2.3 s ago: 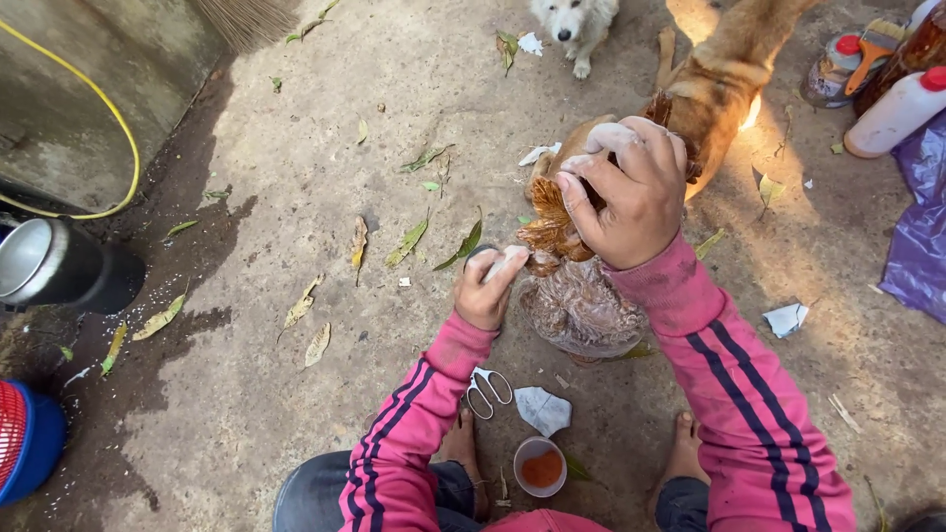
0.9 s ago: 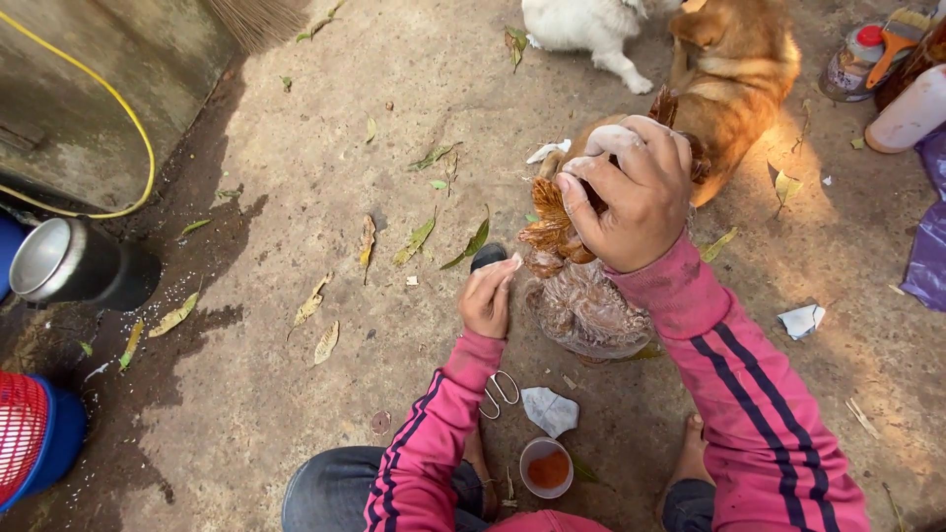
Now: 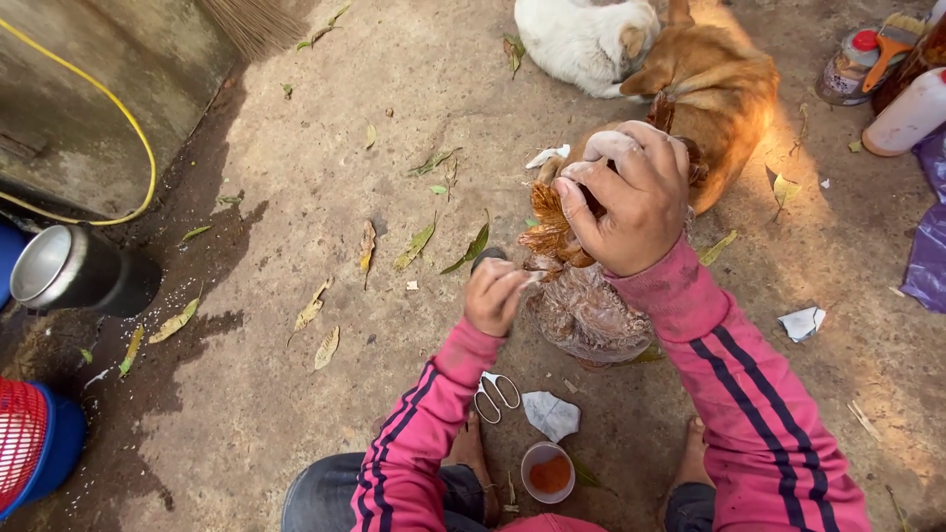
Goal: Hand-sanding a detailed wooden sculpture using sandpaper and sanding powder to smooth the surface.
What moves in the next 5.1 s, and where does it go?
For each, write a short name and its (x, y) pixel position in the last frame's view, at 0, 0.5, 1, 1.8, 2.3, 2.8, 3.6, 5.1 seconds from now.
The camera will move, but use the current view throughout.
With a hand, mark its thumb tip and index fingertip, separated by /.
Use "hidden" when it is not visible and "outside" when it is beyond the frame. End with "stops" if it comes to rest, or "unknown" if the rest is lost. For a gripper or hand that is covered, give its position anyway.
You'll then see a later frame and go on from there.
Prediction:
carved wooden sculpture: (585, 273) (585, 270) (584, 271) (585, 270) (587, 267) (591, 269) (619, 274) (642, 265)
small piece of sandpaper: (529, 276) (549, 270) (523, 267) (514, 261) (520, 276) (537, 274) (568, 271) hidden
left hand: (526, 278)/(528, 271) (543, 272)/(546, 265) (520, 269)/(522, 267) (514, 262)/(510, 260) (517, 278)/(517, 274) (576, 272)/(567, 278) (576, 278)/(571, 274) (574, 264)/(575, 262)
right hand: (561, 175)/(570, 179) (561, 174)/(570, 175) (560, 172)/(569, 173) (561, 171)/(570, 174) (560, 173)/(566, 174) (563, 179)/(570, 178) (572, 174)/(581, 172) (585, 167)/(596, 164)

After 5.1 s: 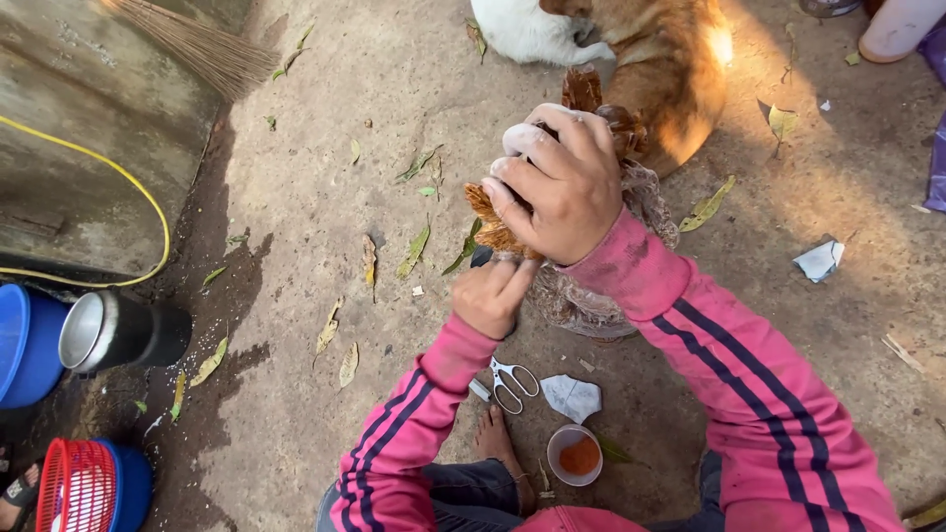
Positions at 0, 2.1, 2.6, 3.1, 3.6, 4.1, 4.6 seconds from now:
carved wooden sculpture: (569, 260) (511, 257) (527, 280) (558, 273) (583, 265) (585, 262) (574, 266)
small piece of sandpaper: hidden hidden (502, 284) (513, 284) (523, 274) (481, 271) (534, 264)
left hand: (524, 265)/(525, 261) (519, 280)/(521, 264) (504, 284)/(487, 293) (519, 279)/(506, 301) (526, 271)/(513, 296) (483, 272)/(459, 300) (540, 259)/(521, 278)
right hand: (489, 174)/(497, 169) (512, 171)/(508, 168) (486, 178)/(494, 176) (485, 181)/(496, 177) (494, 173)/(500, 164) stops

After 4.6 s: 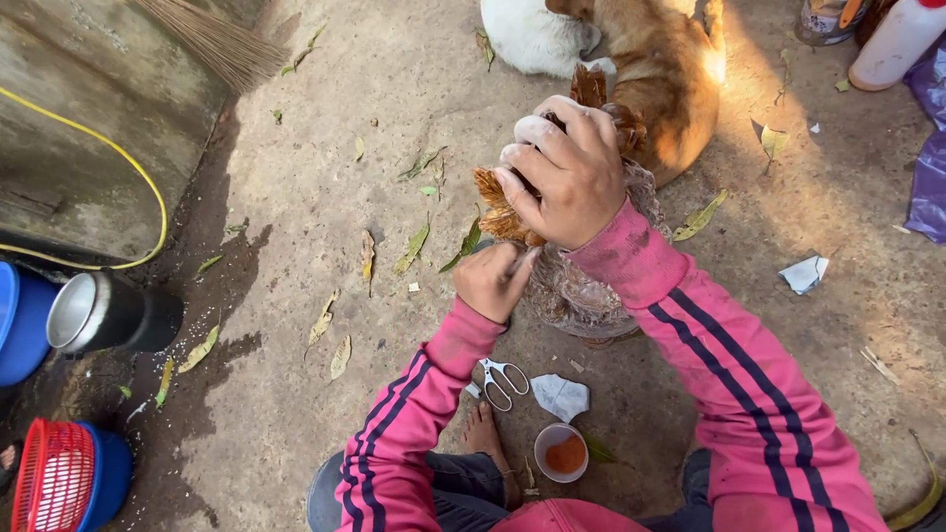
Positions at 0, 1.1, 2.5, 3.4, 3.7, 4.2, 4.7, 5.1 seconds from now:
carved wooden sculpture: (569, 251) (548, 259) (465, 282) (476, 280) stops
small piece of sandpaper: (529, 254) (483, 262) (515, 275) (530, 278) (517, 271) (529, 281) stops
left hand: (535, 250)/(515, 266) (484, 263)/(482, 278) (509, 273)/(506, 270) (534, 283)/(537, 265) (521, 281)/(510, 257) (533, 290)/(527, 267) (538, 291)/(527, 267) (537, 301)/(552, 280)
right hand: (502, 163)/(509, 156) (495, 169)/(499, 163) (471, 202)/(475, 201) (486, 190)/(489, 189) (484, 191)/(486, 189) (485, 186)/(487, 185) (488, 183)/(492, 182) (478, 190)/(490, 185)

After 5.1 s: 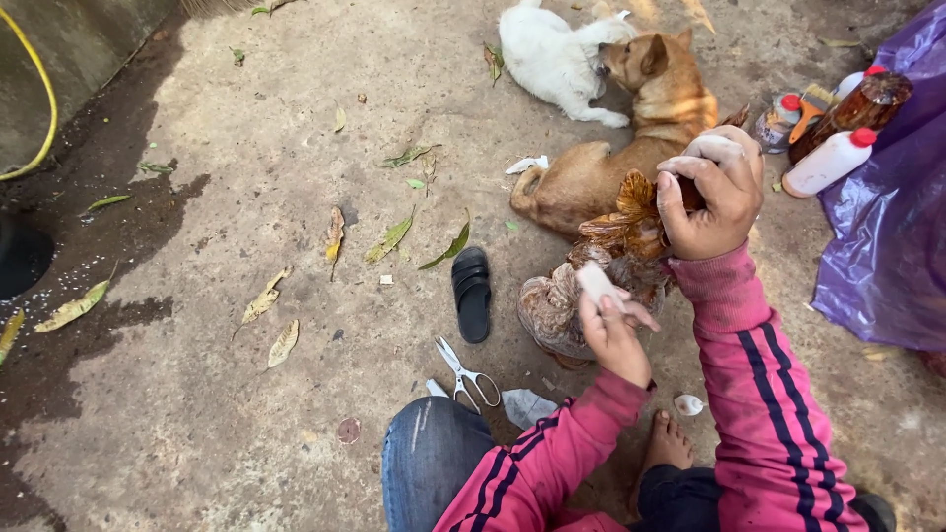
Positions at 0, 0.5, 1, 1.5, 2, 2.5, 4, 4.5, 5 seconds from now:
small piece of sandpaper: (596, 282) (600, 285) (585, 276) (605, 286) (586, 279) (583, 279) (597, 285) (576, 283) (585, 290)
left hand: (596, 299)/(610, 282) (602, 292)/(582, 270) (589, 282)/(568, 261) (611, 295)/(590, 274) (591, 284)/(568, 263) (587, 285)/(561, 263) (599, 299)/(587, 273) (578, 295)/(560, 274) (589, 303)/(578, 279)

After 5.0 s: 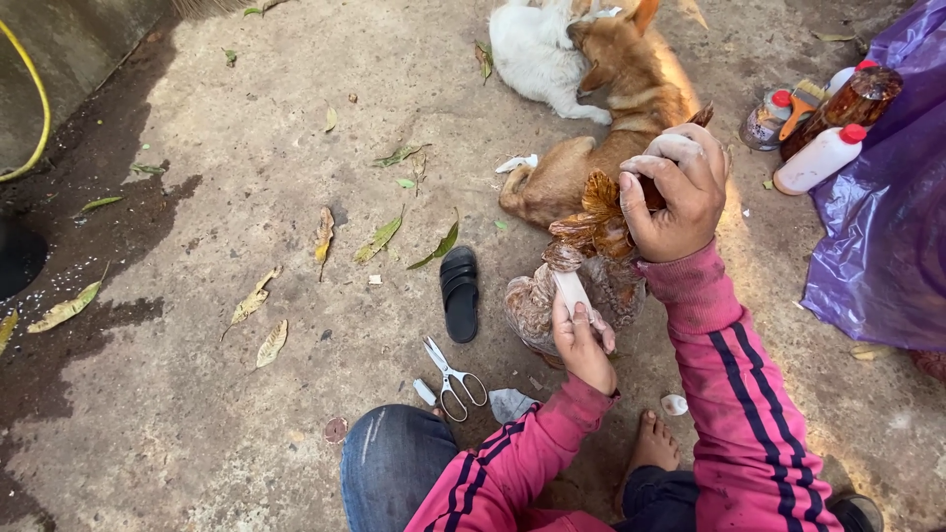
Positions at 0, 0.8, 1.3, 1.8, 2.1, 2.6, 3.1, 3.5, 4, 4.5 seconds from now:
carved wooden sculpture: (593, 254) (590, 256) (589, 256) (599, 257) (607, 261) (625, 264) (632, 264) (639, 261) (610, 260) (604, 254)
small piece of sandpaper: (571, 291) (547, 273) (594, 289) (571, 270) (534, 247) (564, 263) (569, 261) (493, 257) (536, 283) (533, 270)
left hand: (574, 305)/(563, 281) (553, 285)/(539, 263) (601, 313)/(601, 295) (537, 275)/(565, 253) (520, 245)/(538, 236) (550, 263)/(584, 265) (550, 267)/(580, 258) (489, 283)/(494, 257) (538, 292)/(535, 273) (540, 276)/(537, 265)
right hand: (622, 171)/(622, 168) (617, 174)/(619, 173) (622, 174)/(622, 172) (624, 177)/(627, 175) (632, 173)/(636, 171) (640, 166)/(643, 164) (642, 166)/(647, 161) (645, 165)/(651, 161) (626, 168)/(630, 166) (620, 171)/(626, 169)

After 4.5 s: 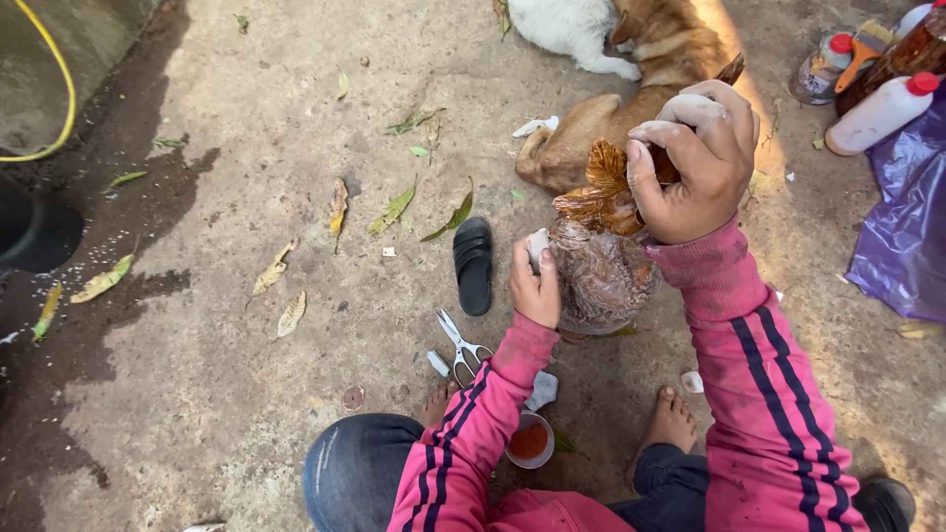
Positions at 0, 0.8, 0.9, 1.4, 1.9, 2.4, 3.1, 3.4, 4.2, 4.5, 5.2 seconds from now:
small piece of sandpaper: (538, 247) (544, 250) (552, 261) (541, 251) (540, 253) (553, 262) (553, 261) (552, 259) (548, 260) stops
left hand: (546, 253)/(543, 241) (550, 249)/(546, 259) (562, 260)/(557, 261) (548, 252)/(545, 249) (551, 252)/(544, 252) (566, 255)/(557, 259) (567, 256)/(559, 255) (566, 255)/(559, 255) (561, 253)/(553, 259) (562, 253)/(558, 256) (556, 248)/(550, 253)

